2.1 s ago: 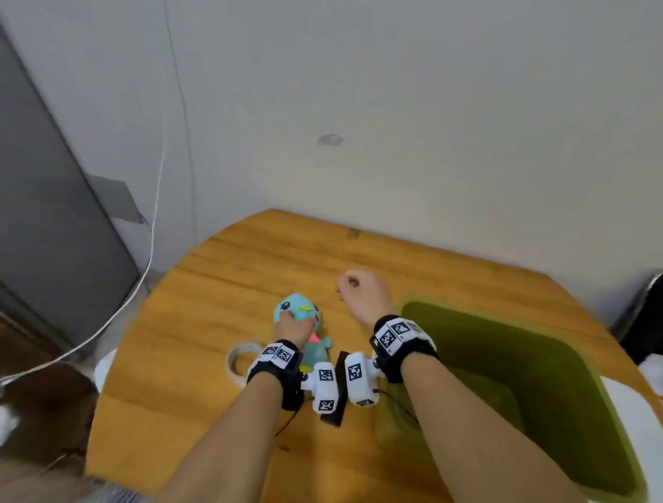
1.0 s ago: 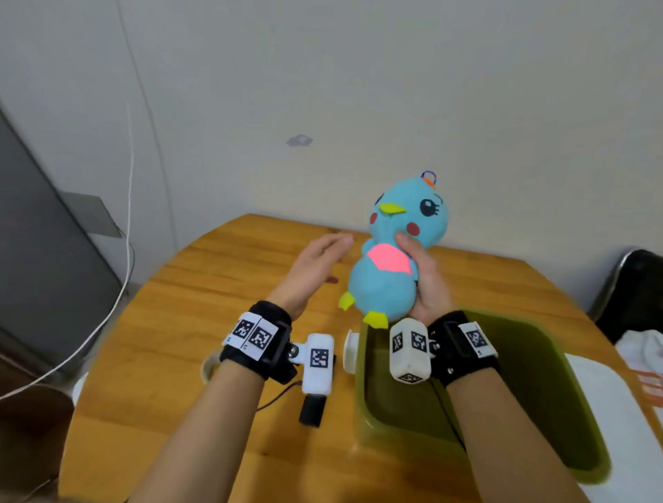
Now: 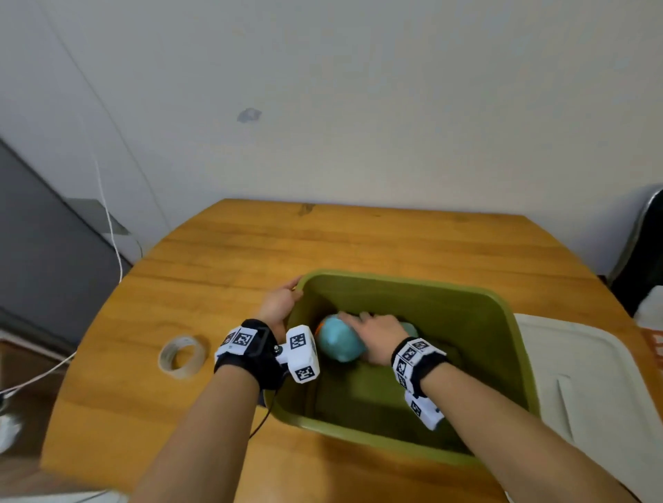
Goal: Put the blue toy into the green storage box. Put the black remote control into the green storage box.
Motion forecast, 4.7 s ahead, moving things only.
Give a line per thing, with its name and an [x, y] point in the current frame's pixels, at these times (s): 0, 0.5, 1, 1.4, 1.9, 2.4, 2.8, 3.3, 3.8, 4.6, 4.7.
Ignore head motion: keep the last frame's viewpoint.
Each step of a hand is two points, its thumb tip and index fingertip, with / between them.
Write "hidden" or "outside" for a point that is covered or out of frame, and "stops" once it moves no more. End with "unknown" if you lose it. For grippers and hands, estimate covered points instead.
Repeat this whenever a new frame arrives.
black remote control: [267, 371] [267, 371] [267, 371] [274, 360] [233, 272] [327, 249] [362, 352] [339, 399] [343, 380] [351, 386] [351, 386]
roll of clear tape: [181, 357] [181, 357] [181, 357] [181, 357] [181, 357] [181, 357] [181, 357] [181, 357] [181, 357] [186, 343] [187, 342]
left hand: [298, 294]/[301, 277] [301, 291]/[305, 280] [262, 327]/[265, 334] [284, 354]/[273, 354] [238, 253]/[221, 250] [292, 208]/[307, 225] [307, 280]/[317, 287] [304, 274]/[307, 282] [304, 276]/[314, 280] [203, 331]/[171, 326] [208, 344]/[178, 335]
right hand: [352, 354]/[341, 311] [355, 364]/[348, 309] [331, 267]/[339, 262] [307, 259]/[315, 257] [274, 255]/[288, 245] [315, 277]/[323, 244] [361, 369]/[362, 348] [350, 398]/[345, 378] [346, 391]/[356, 372] [332, 234]/[323, 250] [331, 233]/[321, 246]

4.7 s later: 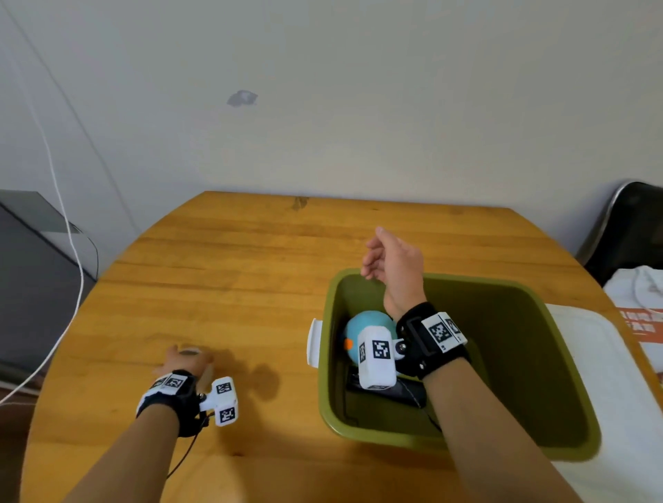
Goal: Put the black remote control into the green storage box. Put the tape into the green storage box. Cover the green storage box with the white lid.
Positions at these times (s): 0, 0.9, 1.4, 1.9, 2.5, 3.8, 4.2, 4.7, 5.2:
roll of clear tape: [190, 357] [396, 275] [458, 332] [451, 355] [464, 350] stops
white box lid: [607, 394] [607, 394] [607, 394] [607, 394] [607, 394] [607, 394] [607, 394] [617, 405] [657, 311]
left hand: [215, 357]/[175, 350] [390, 239]/[403, 265] [349, 280]/[342, 280] [344, 277]/[329, 271] [345, 276]/[331, 273] [568, 328]/[549, 313] [560, 325]/[546, 300] [560, 326]/[548, 300] [544, 259]/[539, 251]
right hand: [378, 232]/[368, 247] [405, 242]/[381, 256] [440, 331]/[461, 310] [446, 370]/[464, 327] [467, 322]/[475, 321] [660, 343]/[652, 343] [603, 367]/[601, 372] [594, 372]/[606, 380] [647, 302]/outside

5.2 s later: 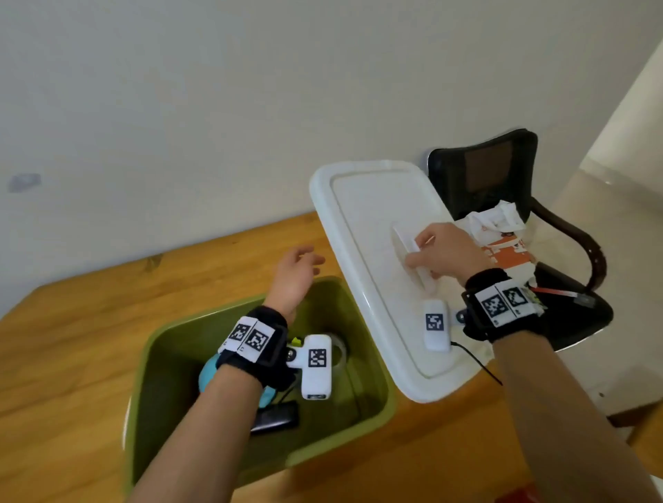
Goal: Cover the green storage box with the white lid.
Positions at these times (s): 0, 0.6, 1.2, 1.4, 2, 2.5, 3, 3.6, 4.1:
white box lid: [406, 268] [258, 359] [255, 381] stops
left hand: [314, 255]/[318, 248] [134, 354]/[152, 357] [141, 382]/[157, 370] [144, 376]/[152, 371] [152, 383]/[146, 415] [150, 381]/[148, 408] [150, 381]/[149, 406] [149, 380]/[149, 405] [146, 382]/[153, 411]
right hand: [404, 261]/[415, 248] [269, 354]/[256, 338] [264, 377]/[248, 365] [264, 380]/[250, 365] [264, 380]/[252, 361] [260, 369]/[262, 344] [355, 327]/[380, 313] [352, 329]/[373, 316] [351, 327]/[371, 331]

